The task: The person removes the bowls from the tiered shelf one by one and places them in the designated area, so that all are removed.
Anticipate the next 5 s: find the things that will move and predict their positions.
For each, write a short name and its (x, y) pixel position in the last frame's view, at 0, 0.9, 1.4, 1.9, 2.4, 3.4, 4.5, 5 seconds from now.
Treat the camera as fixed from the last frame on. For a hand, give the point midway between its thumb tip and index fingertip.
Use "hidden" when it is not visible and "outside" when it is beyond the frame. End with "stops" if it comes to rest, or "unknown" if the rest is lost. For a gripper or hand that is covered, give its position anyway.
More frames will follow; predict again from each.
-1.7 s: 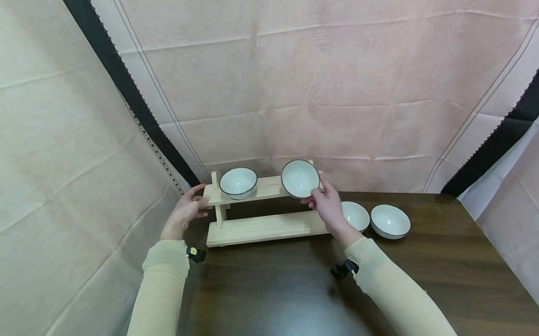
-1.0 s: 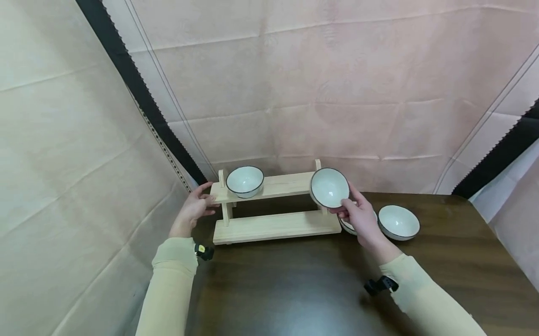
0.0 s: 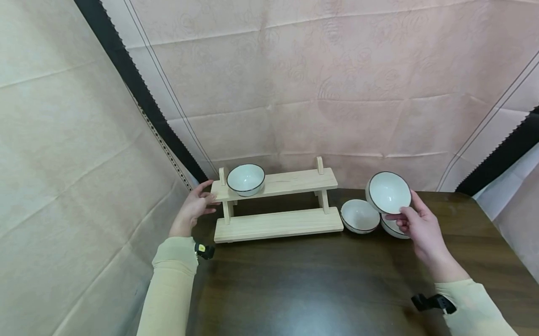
white bowl with dark rim: (388, 194) (420, 205) (439, 211) (448, 215) (451, 218) (449, 226) stops
right hand: (403, 196) (433, 208) (452, 215) (464, 221) (465, 223) (465, 230) stops

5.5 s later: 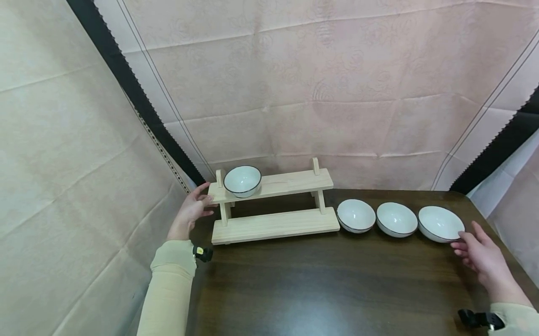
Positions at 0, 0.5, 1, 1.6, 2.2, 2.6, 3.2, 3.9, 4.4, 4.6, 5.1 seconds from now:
right hand: (468, 224) (469, 210) (414, 199) (343, 192) (300, 185) (276, 183) (257, 181) stops

